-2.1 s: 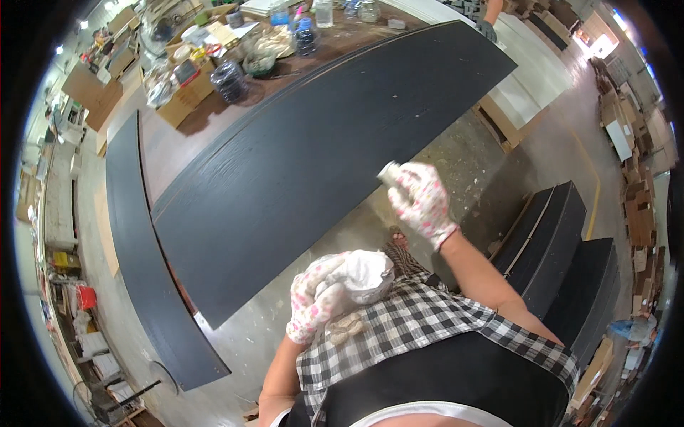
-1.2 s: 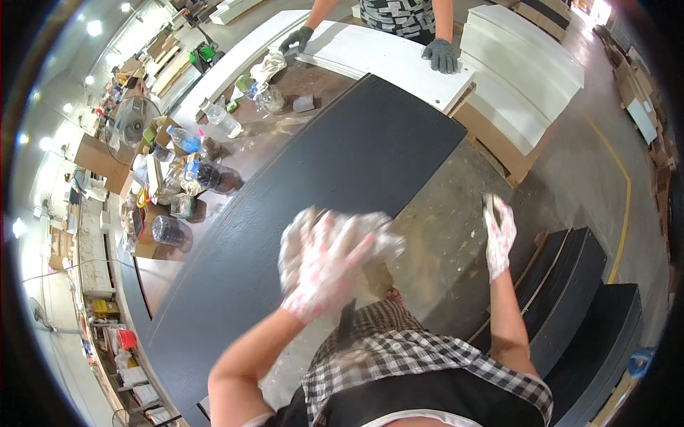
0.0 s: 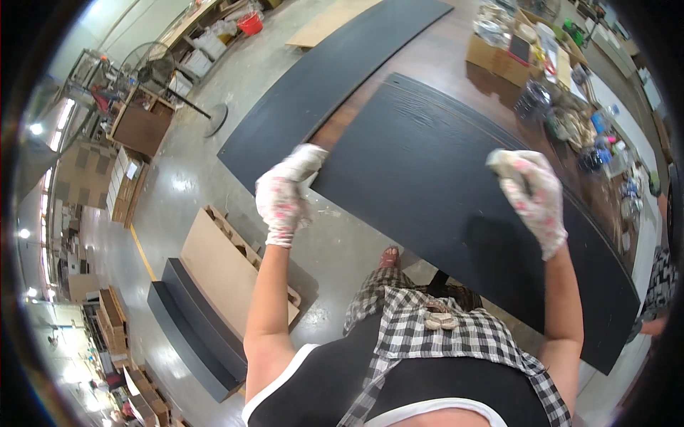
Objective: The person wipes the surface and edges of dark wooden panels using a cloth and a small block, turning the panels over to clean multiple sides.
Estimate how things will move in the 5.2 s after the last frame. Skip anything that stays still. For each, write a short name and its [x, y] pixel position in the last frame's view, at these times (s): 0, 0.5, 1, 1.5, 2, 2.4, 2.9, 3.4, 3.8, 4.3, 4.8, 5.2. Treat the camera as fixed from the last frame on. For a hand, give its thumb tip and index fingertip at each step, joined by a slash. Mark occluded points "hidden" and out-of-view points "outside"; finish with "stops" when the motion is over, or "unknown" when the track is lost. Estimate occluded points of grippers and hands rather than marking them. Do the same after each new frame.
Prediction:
crumpled white cloth: [305, 165] [256, 190] [391, 164] [410, 140] [411, 152] [440, 163] [440, 156] [461, 162] [526, 197] [579, 235] [591, 242] [589, 241]
small sanding block: [500, 162] [323, 166] [420, 54] [442, 80] [514, 125] [530, 140] [590, 196] [607, 221] [631, 253] [640, 279] [644, 298] [644, 308]
left hand: [292, 187]/[289, 175] [238, 200]/[245, 190] [368, 180]/[383, 146] [391, 159]/[408, 126] [387, 157]/[406, 131] [428, 158]/[448, 142] [440, 139]/[433, 141] [465, 147]/[454, 149] [531, 186]/[523, 188] [584, 223]/[579, 221] [596, 226]/[592, 226] [592, 225]/[591, 226]
right hand: [507, 185]/[504, 165] [334, 171]/[325, 170] [429, 61]/[425, 49] [444, 89]/[442, 77] [509, 132]/[508, 123] [525, 151]/[523, 141] [580, 201]/[580, 191] [602, 227]/[604, 218] [626, 256]/[626, 248] [635, 284]/[637, 276] [640, 295]/[639, 290] [644, 304]/[643, 303]

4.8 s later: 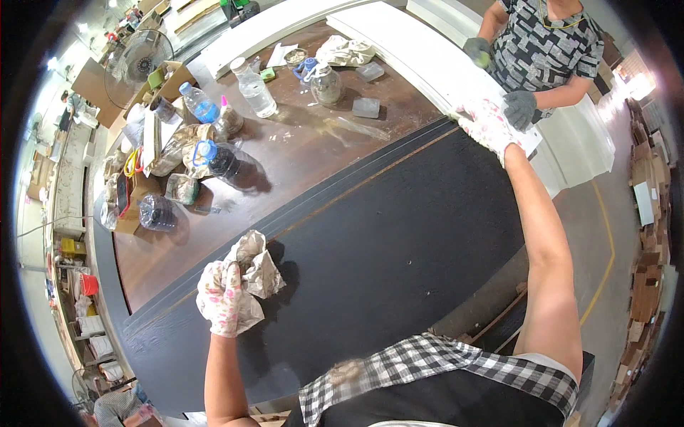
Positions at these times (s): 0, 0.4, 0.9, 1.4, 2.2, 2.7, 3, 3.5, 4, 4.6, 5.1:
crumpled white cloth: [252, 273] [252, 274] [250, 276] [252, 275] [173, 403] [184, 406] [204, 377] [289, 300] [380, 186] [485, 125] [179, 295]
small sanding block: [457, 115] [484, 107] [385, 155] [445, 123] [143, 329] [138, 338] [276, 231] [484, 100] [547, 173] [544, 227] [407, 265]
left hand: [232, 267]/[229, 273] [231, 269]/[230, 273] [230, 269]/[227, 270] [236, 271]/[231, 270] [169, 400]/[167, 393] [177, 404]/[176, 398] [180, 368]/[186, 367] [273, 293]/[259, 279] [374, 171]/[365, 159] [481, 118]/[474, 112] [175, 300]/[165, 287]
right hand: [445, 127]/[438, 124] [477, 108]/[476, 104] [397, 165]/[391, 155] [440, 128]/[444, 122] [150, 338]/[147, 329] [146, 345]/[143, 339] [286, 245]/[278, 233] [490, 111]/[487, 100] [549, 183]/[553, 170] [542, 244]/[549, 226] [417, 285]/[416, 255]

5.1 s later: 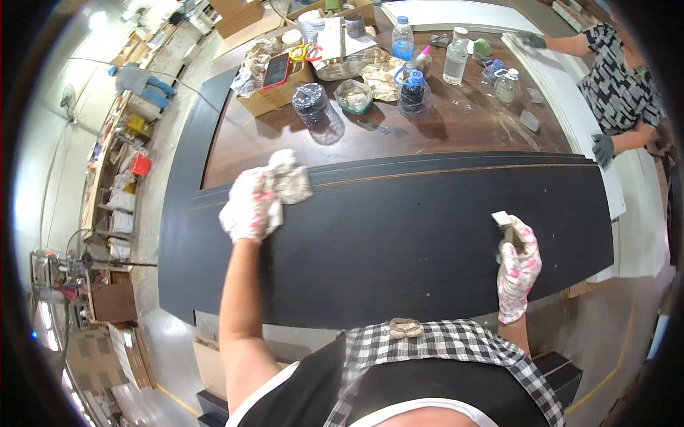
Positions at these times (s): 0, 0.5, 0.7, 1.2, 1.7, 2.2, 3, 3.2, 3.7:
crumpled white cloth: [278, 187] [188, 177] [329, 180] [486, 196] [386, 259] [388, 274] [325, 81] [275, 84] [139, 204]
small sanding block: [503, 226] [484, 252] [499, 278] [524, 310] [527, 308] [545, 317] [560, 23] [517, 9] [558, 54]
dark curved wooden panel: [385, 246] [385, 246] [385, 246] [385, 246] [385, 246] [385, 246] [468, 136] [458, 133] [350, 149]
left hand: [272, 189]/[266, 174] [191, 185]/[189, 180] [318, 183]/[318, 167] [483, 255]/[499, 229] [390, 313]/[413, 291] [385, 326]/[413, 303] [300, 105]/[301, 63] [259, 112]/[247, 87] [107, 215]/[108, 208]
right hand: [504, 244]/[512, 220] [495, 268]/[500, 244] [508, 290]/[509, 265] [529, 317]/[534, 303] [534, 320]/[536, 296] [547, 329]/[556, 305] [549, 49]/outside [521, 37]/outside [569, 60]/[568, 22]

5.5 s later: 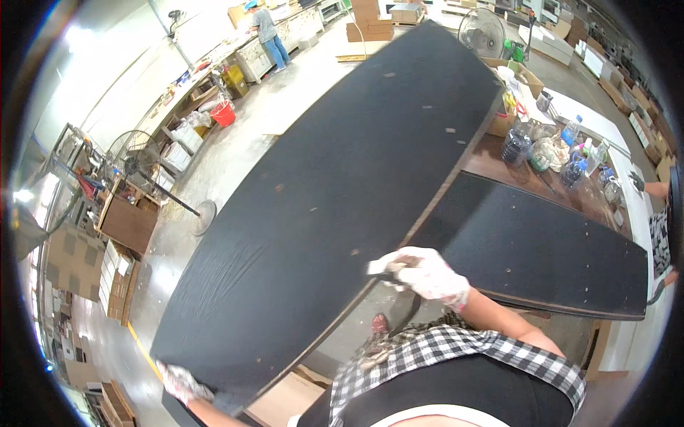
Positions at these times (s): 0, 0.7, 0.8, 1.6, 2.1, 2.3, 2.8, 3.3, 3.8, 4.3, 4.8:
crumpled white cloth: [190, 384] [207, 407] [231, 369] [261, 303] [266, 300] [268, 294] [269, 282] [273, 287] [278, 282] [285, 280] [301, 291]
small sanding block: [383, 272] [303, 276] [331, 266] [322, 221] [345, 199] [343, 194] [343, 185] [342, 187] [339, 180] [352, 181] [367, 177]
dark curved wooden panel: [342, 203] [289, 244] [326, 223] [328, 191] [333, 179] [334, 177] [333, 172] [335, 168] [328, 175] [336, 193] [339, 194]
left hand: [188, 379]/[169, 367] [204, 407]/[198, 400] [204, 370]/[212, 366] [239, 286]/[250, 283] [240, 286]/[250, 282] [243, 277]/[251, 272] [245, 267]/[255, 263] [248, 271]/[259, 267] [252, 271]/[260, 271] [260, 269]/[265, 268] [281, 278]/[288, 281]
right hand: [392, 272]/[383, 265] [303, 268]/[304, 274] [318, 268]/[321, 267] [314, 214]/[328, 220] [337, 200]/[346, 200] [339, 195]/[343, 198] [337, 183]/[340, 185] [334, 180]/[348, 192] [334, 176]/[344, 187] [347, 173]/[356, 177] [366, 169]/[371, 173]

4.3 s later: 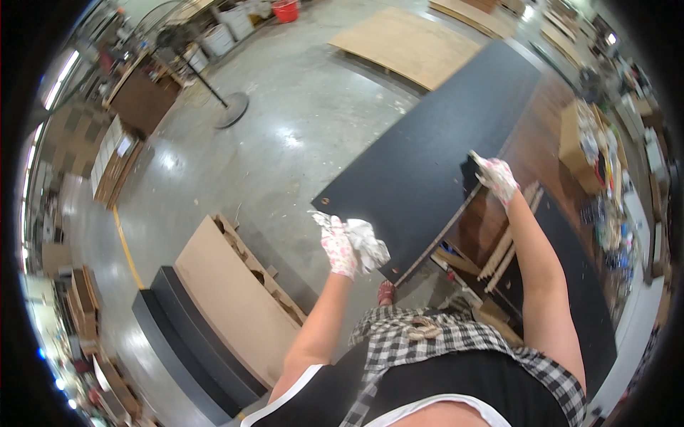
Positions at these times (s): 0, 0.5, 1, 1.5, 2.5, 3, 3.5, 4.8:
crumpled white cloth: [361, 241] [386, 266] [389, 270] [338, 250] [356, 251] [354, 259] [324, 254] [455, 161]
small sanding block: [473, 164] [488, 168] [485, 168] [483, 163] [506, 177] [497, 176] [475, 213] [542, 321]
dark curved wooden panel: [438, 160] [433, 160] [427, 162] [425, 168] [402, 137] [418, 135] [419, 166] [342, 68]
left hand: [334, 218]/[339, 218] [356, 237]/[360, 241] [360, 238]/[361, 241] [318, 225]/[309, 210] [340, 231]/[342, 212] [337, 231]/[341, 216] [329, 217]/[332, 202] [433, 170]/[434, 103]
right hand: [475, 155]/[477, 162] [491, 161]/[493, 167] [490, 162]/[493, 167] [484, 155]/[489, 163] [513, 171]/[509, 172] [502, 173]/[502, 176] [483, 213]/[485, 209] [550, 332]/[550, 317]

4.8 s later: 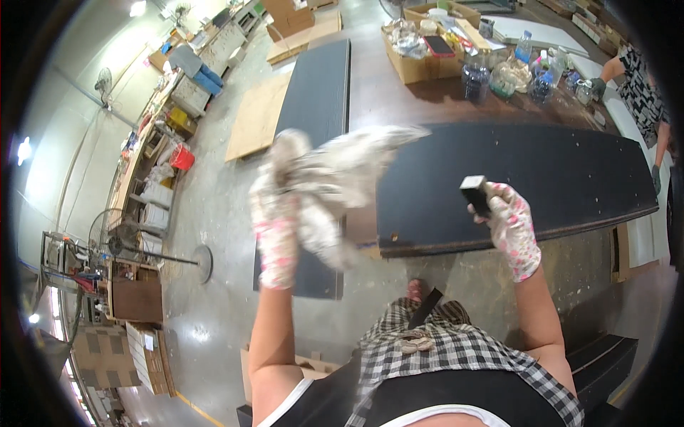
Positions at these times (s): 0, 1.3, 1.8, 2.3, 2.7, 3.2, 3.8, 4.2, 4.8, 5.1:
crumpled white cloth: [331, 176] [386, 233] [386, 233] [391, 253] [399, 251] [395, 250] [402, 253] [410, 269] [373, 254] [375, 262]
small sanding block: [476, 195] [491, 206] [467, 206] [369, 148] [274, 166] [276, 153] [254, 237] [253, 285] [290, 161] [319, 152]
left hand: [302, 199]/[275, 170] [277, 213]/[259, 199] [305, 214]/[311, 187] [341, 267]/[345, 235] [344, 276]/[349, 233] [336, 273]/[343, 231] [348, 266]/[355, 240] [341, 280]/[350, 249] [312, 256]/[317, 229] [315, 261]/[322, 232]
right hand: [489, 194]/[481, 186] [502, 211]/[497, 198] [478, 208]/[475, 196] [375, 153]/[373, 139] [282, 169]/[278, 159] [282, 158]/[279, 150] [262, 243]/[254, 243] [258, 270]/[258, 273] [300, 165]/[294, 159] [324, 161]/[320, 154]

